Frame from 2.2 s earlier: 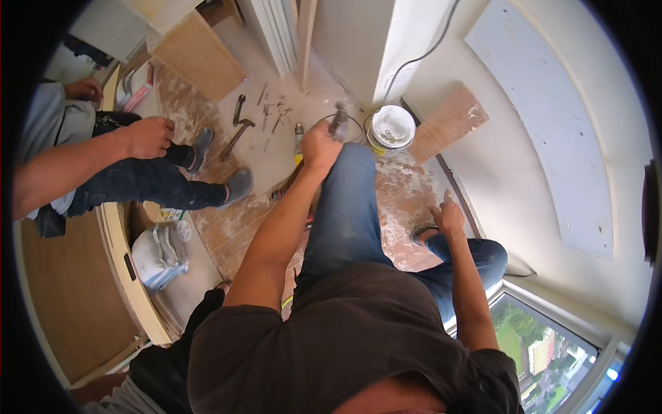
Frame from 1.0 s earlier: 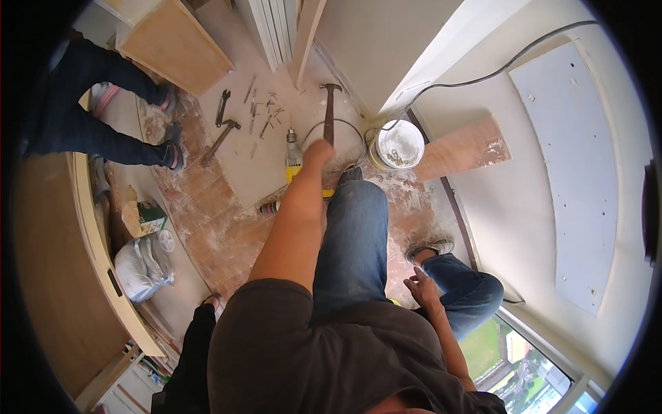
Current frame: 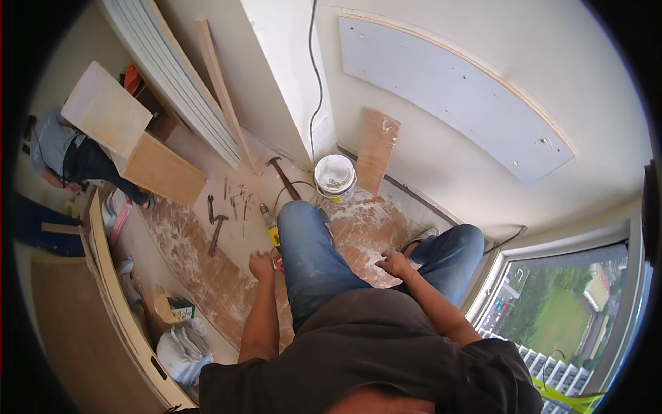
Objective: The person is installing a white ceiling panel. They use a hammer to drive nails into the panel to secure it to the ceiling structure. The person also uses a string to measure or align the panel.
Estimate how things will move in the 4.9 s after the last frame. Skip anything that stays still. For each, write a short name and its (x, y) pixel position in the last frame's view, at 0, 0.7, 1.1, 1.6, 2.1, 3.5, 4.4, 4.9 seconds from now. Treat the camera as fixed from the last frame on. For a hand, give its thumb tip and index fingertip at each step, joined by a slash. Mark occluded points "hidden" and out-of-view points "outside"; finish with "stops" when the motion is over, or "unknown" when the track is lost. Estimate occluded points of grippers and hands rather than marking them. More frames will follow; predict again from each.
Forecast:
left hand: (266, 252)/(261, 254) (296, 213)/(290, 204) (289, 221)/(282, 211) (315, 231)/(309, 220) (302, 217)/(295, 206) stops
right hand: (376, 264)/(383, 254) (482, 104)/(481, 125) (475, 74)/(473, 61) (461, 120)/(462, 118) (389, 250)/(390, 247) (454, 132)/(452, 130) (434, 126)/(437, 126) (451, 158)/(445, 152)

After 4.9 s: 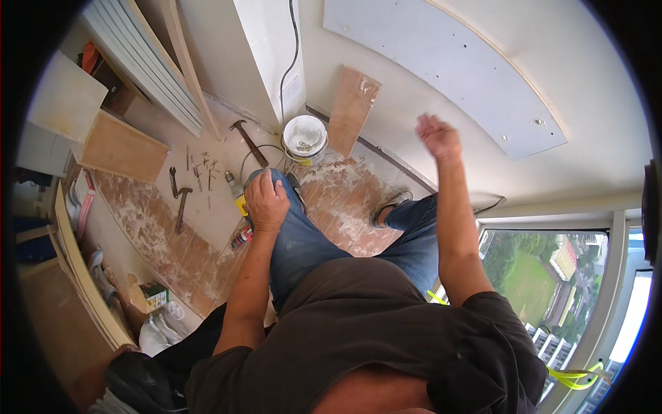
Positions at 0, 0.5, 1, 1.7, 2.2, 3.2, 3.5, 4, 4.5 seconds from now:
right hand: (436, 123)/(429, 116) (482, 129)/(475, 117) (507, 151)/(495, 142) (523, 154)/(500, 148) (519, 151)/(502, 139) (371, 206)/(371, 210) (373, 205)/(373, 210) (372, 214)/(369, 216) (371, 216)/(370, 213)

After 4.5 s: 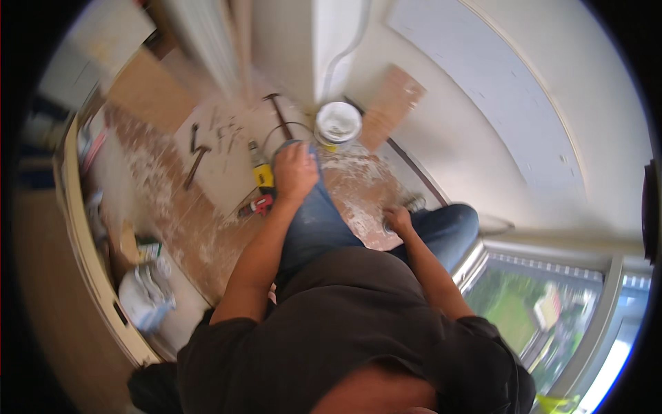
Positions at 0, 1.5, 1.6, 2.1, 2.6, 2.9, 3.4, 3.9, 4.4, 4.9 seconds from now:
right hand: (385, 214)/(383, 211) (377, 202)/(381, 211) (377, 209)/(381, 215) (377, 219)/(378, 217) (379, 210)/(378, 207) (377, 209)/(377, 209) (378, 210)/(373, 203) (384, 213)/(381, 206) stops

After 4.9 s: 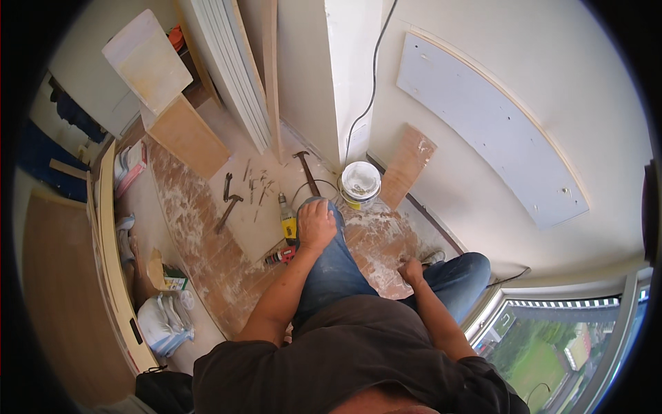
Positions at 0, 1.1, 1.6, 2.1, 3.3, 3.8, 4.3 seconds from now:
left hand: (330, 212)/(326, 201) (328, 212)/(324, 200) (329, 212)/(325, 200) (329, 212)/(325, 200) (397, 201)/(391, 198) (405, 206)/(400, 202) (401, 201)/(396, 198)

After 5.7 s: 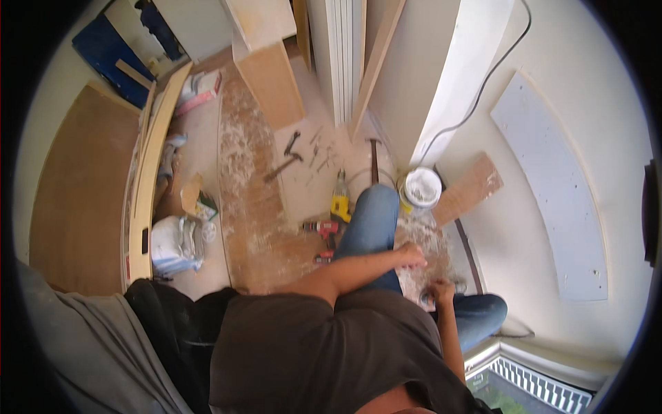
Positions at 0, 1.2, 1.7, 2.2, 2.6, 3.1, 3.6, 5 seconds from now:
left hand: (425, 265)/(422, 263) (437, 267)/(435, 265) (439, 263)/(440, 261) (441, 265)/(441, 264) (444, 266)/(444, 265) (446, 270)/(446, 267) (444, 274)/(445, 272) (427, 264)/(428, 262)

